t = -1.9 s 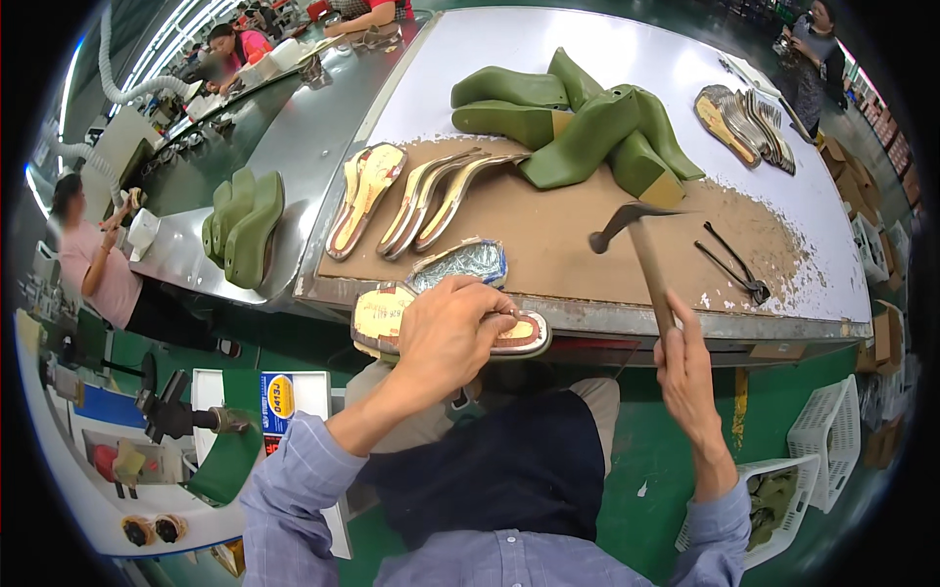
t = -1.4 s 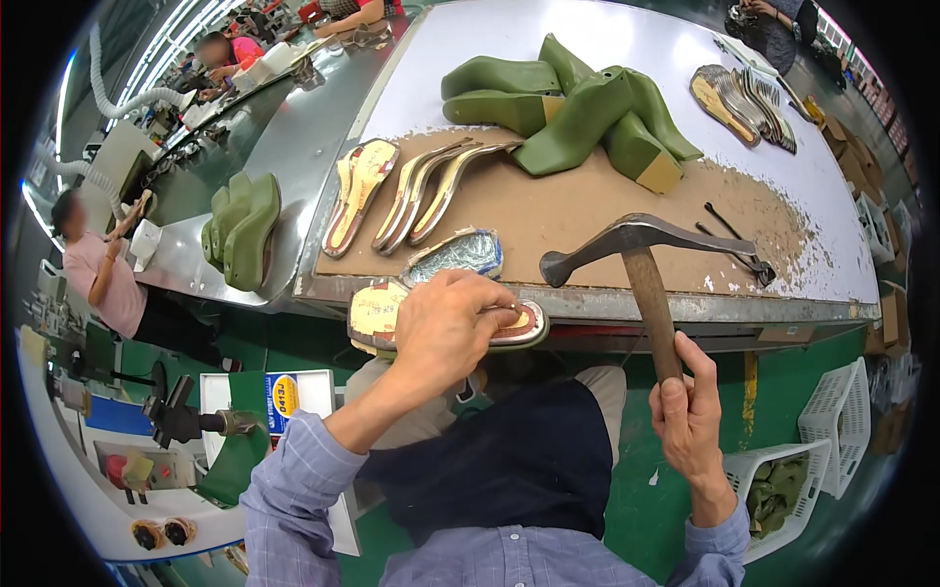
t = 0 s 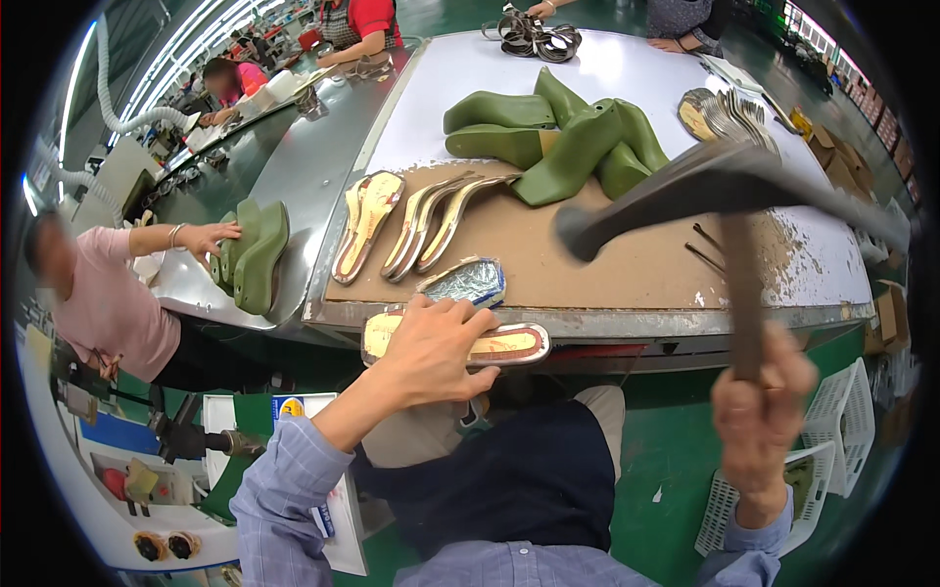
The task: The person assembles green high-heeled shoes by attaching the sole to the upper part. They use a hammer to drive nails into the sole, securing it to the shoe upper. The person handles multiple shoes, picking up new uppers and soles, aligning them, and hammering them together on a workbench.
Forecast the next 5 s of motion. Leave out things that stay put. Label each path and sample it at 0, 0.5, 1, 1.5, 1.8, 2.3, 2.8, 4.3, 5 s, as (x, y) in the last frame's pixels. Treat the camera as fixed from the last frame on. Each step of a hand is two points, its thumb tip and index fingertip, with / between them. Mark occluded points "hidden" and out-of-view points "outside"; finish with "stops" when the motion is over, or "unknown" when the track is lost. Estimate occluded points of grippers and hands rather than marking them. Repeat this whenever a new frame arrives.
cobbler's hammer with wooden handle: (742, 264) (877, 202) (631, 289) (625, 295) (633, 262) (620, 261) (632, 272) stops
green shoe last with attached sole: (455, 342) (453, 344) (454, 343) (454, 345) (467, 261) (298, 259) (287, 240) (231, 241) (231, 241)
green shoe last: (570, 156) (570, 156) (570, 156) (570, 156) (570, 156) (570, 156) (570, 156) (570, 156) (577, 117)
green shoe last with tan toe: (499, 144) (499, 144) (499, 144) (499, 144) (499, 144) (499, 144) (499, 144) (522, 150) (476, 133)
left hand: (490, 372)/(489, 325) (499, 368)/(487, 327) (499, 372)/(488, 329) (495, 377)/(485, 334) (459, 314)/(437, 228) (306, 281)/(293, 305) (281, 261)/(256, 266) (500, 164)/(508, 130) (586, 167)/(570, 115)
right hand: (727, 395)/(768, 324) (823, 339)/(856, 263) (665, 374)/(671, 328) (663, 346)/(652, 306) (670, 308)/(661, 281) (667, 310)/(657, 283) (673, 311)/(664, 284) (656, 327)/(646, 295) (643, 321)/(664, 278)

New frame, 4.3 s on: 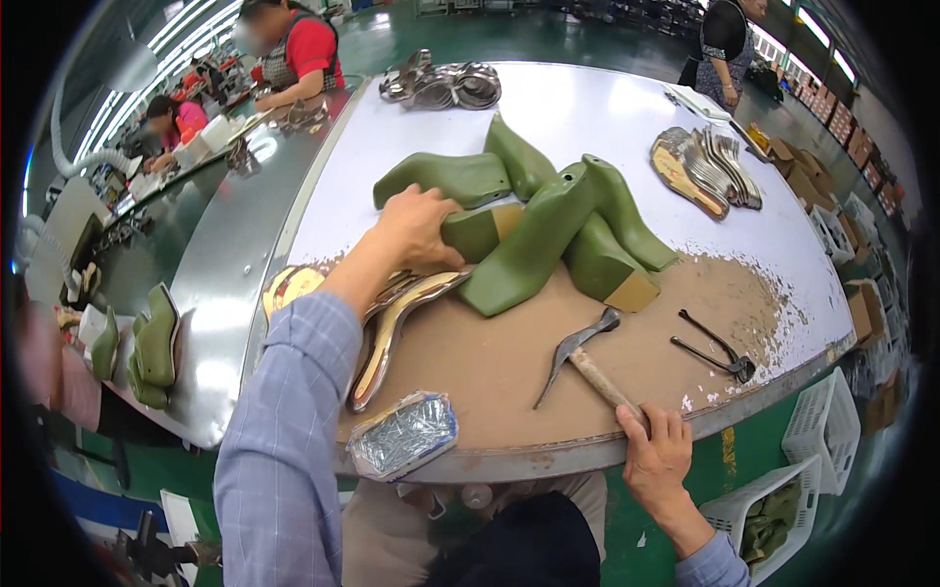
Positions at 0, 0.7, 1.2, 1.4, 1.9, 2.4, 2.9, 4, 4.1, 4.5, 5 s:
cobbler's hammer with wooden handle: (596, 379) (596, 379) (596, 379) (596, 379) (596, 379) (596, 379) (596, 379) (596, 379) (596, 379) (596, 379) (623, 431)
green shoe last: (532, 242) (543, 204) (563, 483) (582, 499) (543, 534) (409, 561) (393, 522) (401, 521) (390, 524) (407, 539) (408, 531)
yellow and red sole with silver rim: (298, 289) (298, 289) (302, 317) (318, 300) (332, 356) (411, 404) (400, 461) (395, 460) (387, 461) (402, 480) (402, 478)
green shoe last with tan toe: (467, 233) (409, 215) stops
left hand: (441, 249)/(450, 203) (553, 276)/(532, 202) (314, 328)/(274, 288) (313, 345)/(282, 304) (266, 415)/(303, 393) (328, 571)/(320, 443) (312, 477)/(320, 453) (406, 400)/(404, 385) (394, 394)/(395, 381) (458, 486)/(457, 472) (473, 489)/(462, 480)
right hand: (633, 437)/(623, 409) (619, 436)/(646, 391) (574, 568)/(589, 472) (598, 575)/(622, 486) outside/(582, 513) (482, 581)/(505, 514) (471, 513)/(449, 484) (462, 510)/(441, 483) (465, 513)/(442, 482) (572, 447)/(581, 408) (642, 494)/(648, 455)

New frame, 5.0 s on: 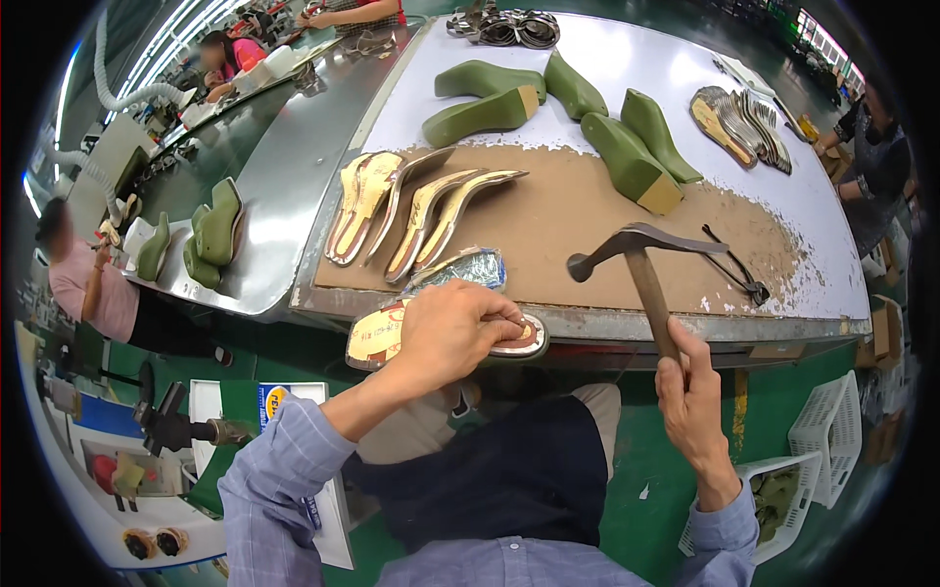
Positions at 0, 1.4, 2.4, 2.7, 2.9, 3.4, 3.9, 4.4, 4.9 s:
cobbler's hammer with wooden handle: (649, 291) (807, 270) (680, 275) (584, 331) (628, 261) (644, 270) stops
green shoe last: (452, 355) (456, 353) (455, 353) (453, 354) (447, 351) (235, 234) (248, 225) stops
yellow and red sole with silver rim: (446, 335) (452, 334) (448, 333) (446, 334) (442, 330) (334, 270) (268, 229) stops
green shoe last with tan toe: (630, 163) (630, 163) (630, 163) (630, 163) (630, 163) (630, 163) (549, 167) (523, 185) (523, 185)
green shoe last: (655, 135) (655, 135) (655, 135) (655, 135) (655, 135) (655, 135) (655, 135) (655, 147) (643, 161)
yellow and red sole with silver rim: (423, 213) (423, 213) (423, 213) (423, 213) (423, 213) (423, 213) (442, 176) (392, 154) (343, 135)
left hand: (515, 330)/(505, 324) (494, 363)/(486, 315) (500, 376)/(474, 327) (503, 374)/(479, 321) (494, 363)/(485, 295) (245, 263)/(229, 263) (453, 224)/(442, 185) (373, 166)/(370, 159) (341, 151)/(349, 145)
right hand: (664, 363)/(670, 322) (726, 411)/(770, 340) (684, 357)/(695, 316) (616, 392)/(621, 352) (657, 309)/(649, 284) (673, 227)/(695, 197) (601, 175)/(602, 166) (666, 170)/(683, 169) (592, 100)/(615, 90)

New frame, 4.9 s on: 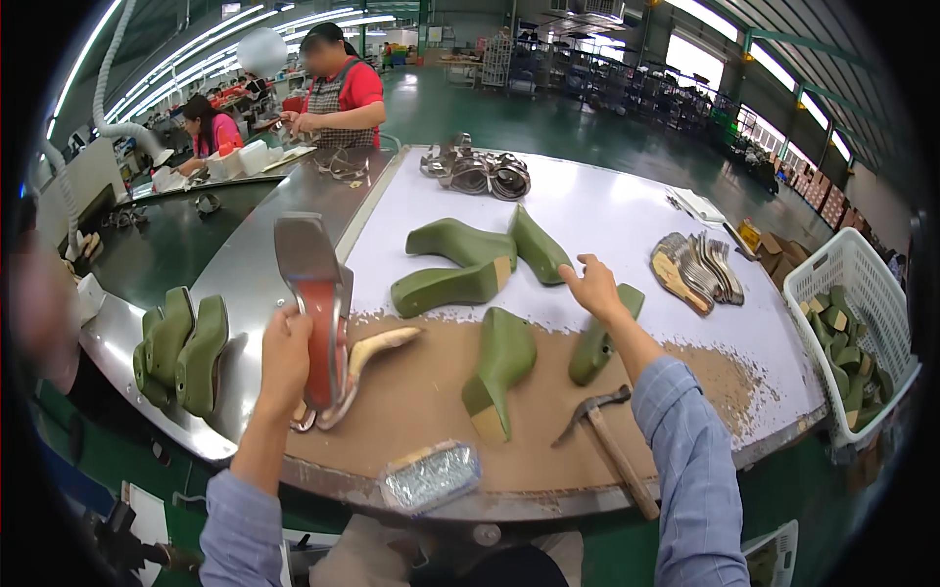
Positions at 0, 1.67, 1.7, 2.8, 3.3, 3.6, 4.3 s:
green shoe last: (540, 247) (556, 351) stops
yellow and red sole with silver rim: (314, 308) (433, 431) (448, 441) (380, 489) (627, 528) (692, 404) (643, 427)
left hand: (308, 317)/(316, 309) (452, 451)/(452, 425) (465, 456)/(465, 428) (387, 517)/(392, 486) outside/(498, 572) outside/(337, 579) (416, 581)/(420, 583)
right hand: (561, 270)/(583, 255) (755, 458)/(771, 456) (733, 464)/(750, 461) (712, 450)/(729, 443) (639, 535)/(636, 514) (670, 437)/(669, 430) (629, 471)/(631, 461)

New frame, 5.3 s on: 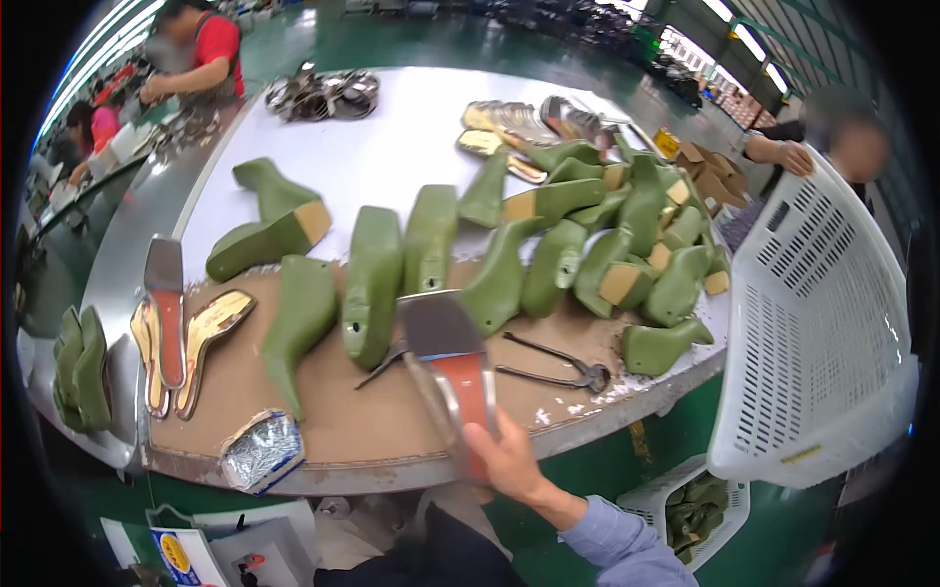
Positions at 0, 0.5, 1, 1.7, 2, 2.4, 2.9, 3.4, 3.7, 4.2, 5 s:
green shoe last: (372, 286) (372, 286) (372, 286) (372, 286) (372, 286) (372, 286) (372, 286) (372, 286) (372, 286) (362, 267) (227, 520)
yellow and red sole with silver rim: (455, 379) (561, 362) (543, 340) (534, 347) (496, 376) (608, 510) (569, 527) (480, 518) (445, 521) (520, 485) (211, 475)
green shoe last: hidden hidden hidden hidden hidden (263, 527) (457, 406) (594, 276) stops
left hand: (335, 561)/(338, 565) (347, 541)/(343, 542) (374, 523)/(368, 519) (382, 470)/(382, 468) (316, 493)/(325, 495) (247, 523)/(265, 524) (426, 402)/(481, 391) (472, 536)/(469, 494) (402, 545)/(393, 515) (381, 299)/(347, 264) (133, 504)/(154, 452)
right hand: (470, 425)/(464, 409) (554, 369)/(551, 340) (544, 384)/(546, 357) (537, 396)/(534, 371) (496, 422)/(490, 418) (595, 538)/(582, 529) (555, 552)/(550, 536) (499, 556)/(483, 534) (464, 565)/(440, 537) (526, 538)/(508, 514) (331, 527)/(281, 490)

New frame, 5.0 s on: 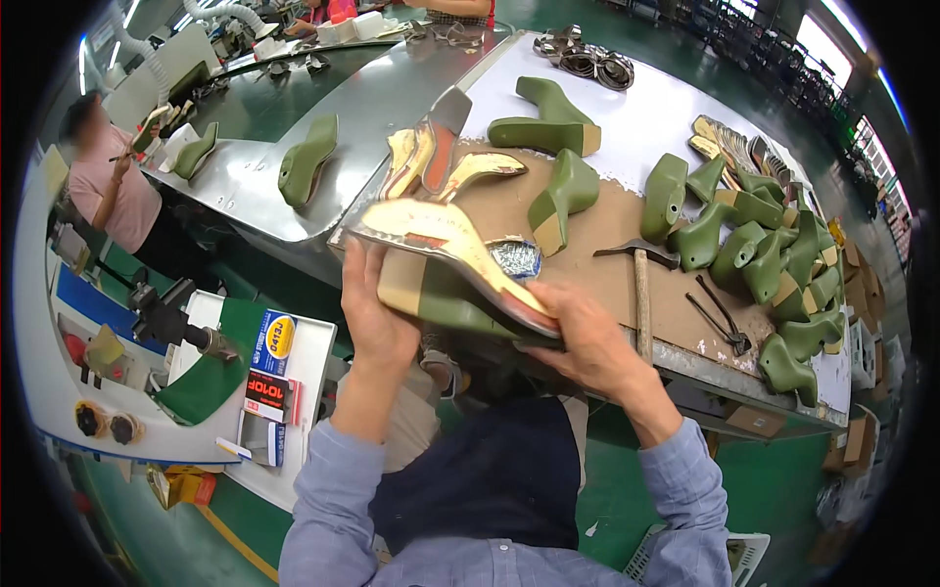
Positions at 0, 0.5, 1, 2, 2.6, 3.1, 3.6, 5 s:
cobbler's hammer with wooden handle: (643, 293) (643, 293) (643, 293) (643, 293) (643, 293) (663, 286) (656, 340) (670, 335)
green shoe last: (448, 298) (445, 326) (466, 290) (472, 286) (477, 315) (480, 317) (481, 315) (480, 323)
yellow and red sole with silver rim: (458, 257) (459, 306) (461, 314) (453, 306) (470, 299) (473, 309) stops
left hand: (340, 247)/(397, 221) (397, 261)/(393, 251) (411, 264)/(412, 244) (480, 248)/(485, 241) (513, 281)/(507, 277) (534, 319)/(529, 315) (523, 319)/(522, 313) (505, 350)/(516, 303)
right hand: (533, 347)/(533, 286) (522, 363)/(516, 311) (519, 354)/(523, 297) (492, 349)/(509, 299) (507, 358)/(526, 290) (667, 339)/(676, 302) (653, 410)/(672, 367) (662, 409)/(681, 365)

